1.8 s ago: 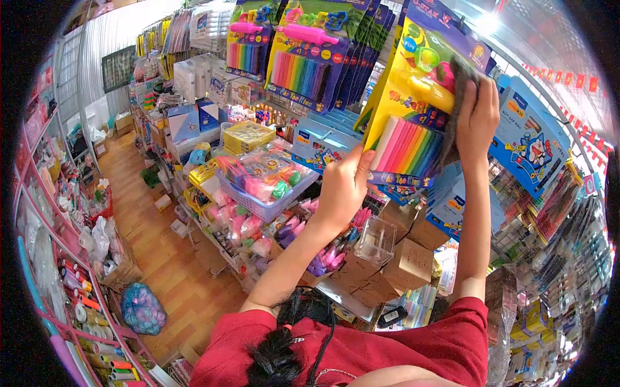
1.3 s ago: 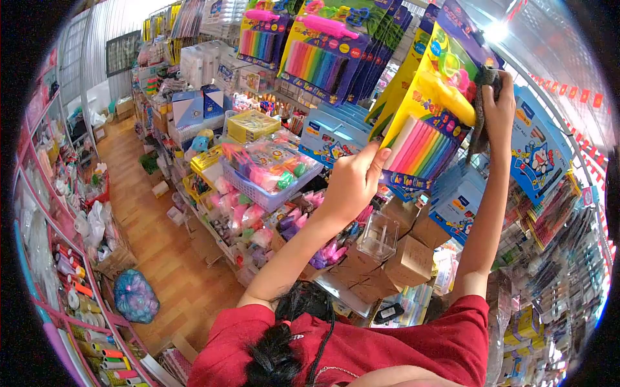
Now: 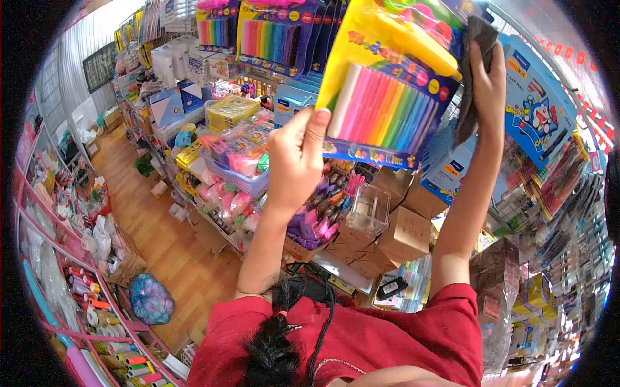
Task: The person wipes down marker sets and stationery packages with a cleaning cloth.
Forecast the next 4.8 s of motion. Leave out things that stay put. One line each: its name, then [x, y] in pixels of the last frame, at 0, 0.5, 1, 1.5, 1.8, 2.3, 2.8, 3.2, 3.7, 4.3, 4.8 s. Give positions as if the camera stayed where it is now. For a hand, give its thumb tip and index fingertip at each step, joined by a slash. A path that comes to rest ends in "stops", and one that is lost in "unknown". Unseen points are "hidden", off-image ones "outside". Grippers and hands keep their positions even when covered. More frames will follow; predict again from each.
grey cleaning cloth: [475, 68] [426, 147] [425, 70] [411, 99] [439, 25] [444, 70] [426, 162] [410, 210] [407, 214] [332, 165] [434, 154]
modelling clay pack with yellow roller: [399, 63] [412, 77] [409, 68] [386, 42] [379, 47] [400, 50] [419, 68] [428, 80] stops
left hand: [324, 108]/[325, 132] [398, 162]/[383, 88] [414, 193]/[374, 97] [363, 184]/[321, 93] [328, 210]/[311, 106] [392, 213]/[354, 111] [417, 184]/[452, 135] [419, 183]/[421, 123] [410, 236]/[427, 204] [325, 167]/[311, 140] [430, 152]/[444, 127]
right hand: [473, 44]/[474, 36] [424, 141]/[416, 114] [449, 24]/outside [395, 136]/[408, 75] [457, 3]/outside [417, 89]/[436, 26] [381, 115]/[375, 87] [446, 191]/[424, 142] [425, 208]/[409, 194] [448, 158]/[451, 142] [446, 143]/[424, 122]

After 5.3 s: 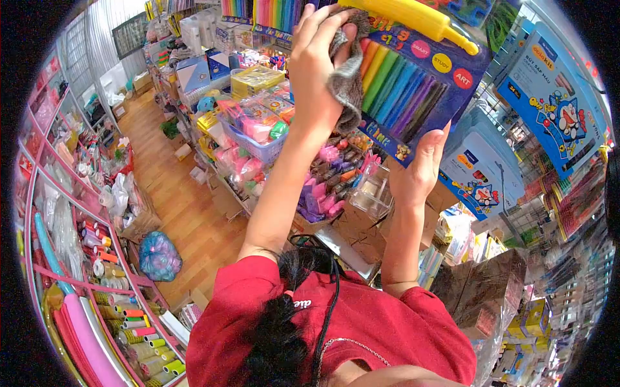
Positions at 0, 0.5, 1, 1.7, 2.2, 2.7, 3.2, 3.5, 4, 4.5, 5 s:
grey cleaning cloth: [349, 73] [357, 89] [381, 86] [363, 60] [403, 93] [405, 110] [327, 63] [329, 86] [382, 142] [354, 65] [364, 68]
modelling clay pack with yellow roller: [412, 53] [406, 54] [399, 55] [402, 51] [389, 47] [391, 47] [399, 53] [405, 53] [400, 39] [409, 42] [405, 33]
left hand: [365, 32]/[357, 8] [348, 62]/[362, 23] [391, 51]/[406, 33] [352, 28]/[367, 15] [384, 75]/[409, 59] [396, 103]/[413, 84] [329, 20]/[327, 15] [326, 57]/[318, 52] [391, 163]/[402, 152] [351, 47]/[353, 25] [353, 51]/[371, 21]
right hand: [444, 132]/[435, 100] [430, 130]/[420, 102] [426, 121]/[428, 96] [421, 124]/[430, 99] [400, 120]/[419, 99] [397, 135]/[423, 111] [417, 124]/[430, 98] [420, 128]/[433, 100] [438, 128]/[411, 108] [427, 126]/[416, 99] [419, 121]/[417, 96]

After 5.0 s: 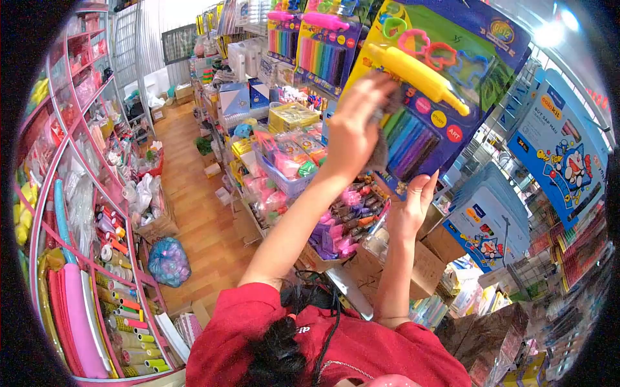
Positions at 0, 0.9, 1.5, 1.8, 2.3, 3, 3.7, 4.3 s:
grey cleaning cloth: [383, 126] [430, 134] [430, 148] [381, 79] [433, 104] [431, 67] [396, 39] [399, 29]
modelling clay pack with yellow roller: [417, 97] [409, 84] [408, 86] [416, 98] [421, 91] [417, 93] stops
left hand: [375, 109]/[391, 84] [444, 117]/[468, 102] [483, 121]/[478, 109] [403, 34]/[391, 30] [472, 72]/[471, 60] [446, 32]/[471, 29] [396, 11]/[417, 5] [394, 12]/[411, 3]
right hand: [427, 176]/[429, 152] [411, 173]/[430, 155] [410, 171]/[419, 155] [414, 172]/[425, 154] [413, 165]/[425, 148] [406, 163]/[418, 147] [413, 170]/[423, 153] [413, 168]/[428, 149]

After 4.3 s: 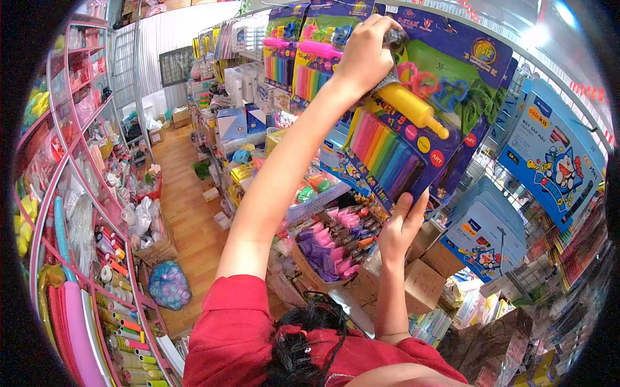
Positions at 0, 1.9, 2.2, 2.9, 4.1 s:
grey cleaning cloth: [390, 58] hidden [247, 153] [261, 247] [350, 244]
modelling clay pack with yellow roller: [409, 121] hidden [412, 215] [311, 207] [337, 235]

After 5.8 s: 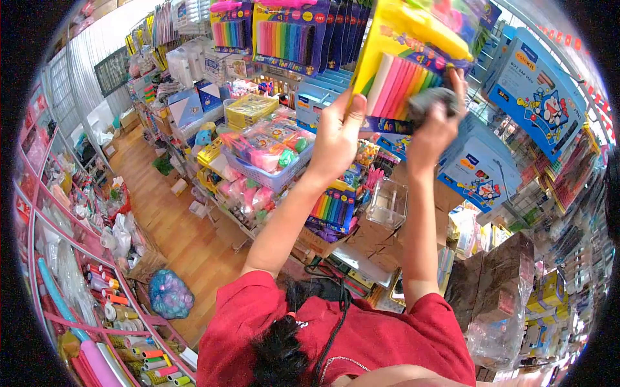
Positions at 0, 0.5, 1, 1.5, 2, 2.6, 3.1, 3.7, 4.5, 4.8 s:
grey cleaning cloth: [431, 104] [409, 88] [365, 72] [374, 66] [395, 73] [440, 88] [417, 97] [418, 123] [439, 150] [460, 156]
modelling clay pack with yellow roller: [415, 50] [404, 48] [411, 55] [411, 51] [406, 55] [414, 54] [422, 64] [425, 79] [425, 68] [424, 67]
left hand: [363, 95]/[374, 90] [343, 87]/[355, 84] [349, 91]/[359, 90] [364, 90]/[368, 100] [363, 94]/[367, 96] [375, 102]/[379, 115] [388, 120]/[394, 106] [343, 114]/[391, 101] [374, 91]/[386, 96] [371, 88]/[384, 93]
right hand: [439, 101]/[455, 75] [385, 118]/[381, 75] [346, 98]/[335, 54] [368, 76]/[355, 43] [378, 87]/[377, 45] [439, 81]/[447, 66] [406, 114]/[404, 83] [405, 163]/[403, 140] [421, 178]/[414, 170] [443, 175]/[441, 165]

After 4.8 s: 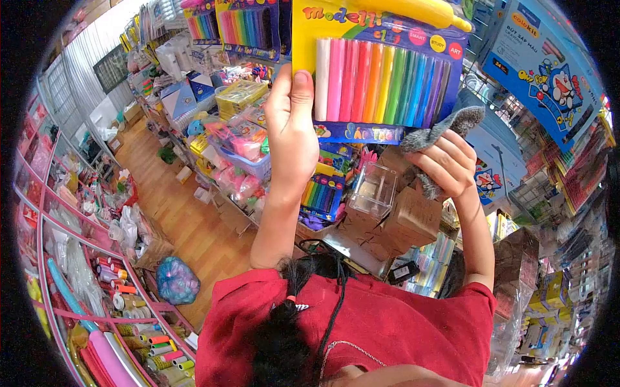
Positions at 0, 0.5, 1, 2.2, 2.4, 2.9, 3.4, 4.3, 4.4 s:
grey cleaning cloth: [441, 140] [447, 153] [453, 155] [375, 57] [381, 56] [393, 78] [421, 77] outside [453, 13]
modelling clay pack with yellow roller: [378, 31] [382, 30] [384, 31] [380, 14] [377, 14] [376, 20] [375, 19] [377, 22] [370, 19]
left hand: [298, 67]/[323, 69] [298, 69]/[321, 68] [300, 66]/[324, 62] [307, 72]/[324, 65] [296, 77]/[317, 77] [302, 78]/[320, 93] [313, 76]/[321, 82] [309, 79]/[316, 91] [302, 80]/[306, 107]
right hand: [419, 164]/[416, 152] [432, 171]/[432, 157] [457, 159]/[450, 144] [342, 87]/[299, 32] [354, 79]/[337, 25] [379, 82]/[382, 44] [399, 86]/[411, 52] [379, 14]/outside [419, 13]/outside

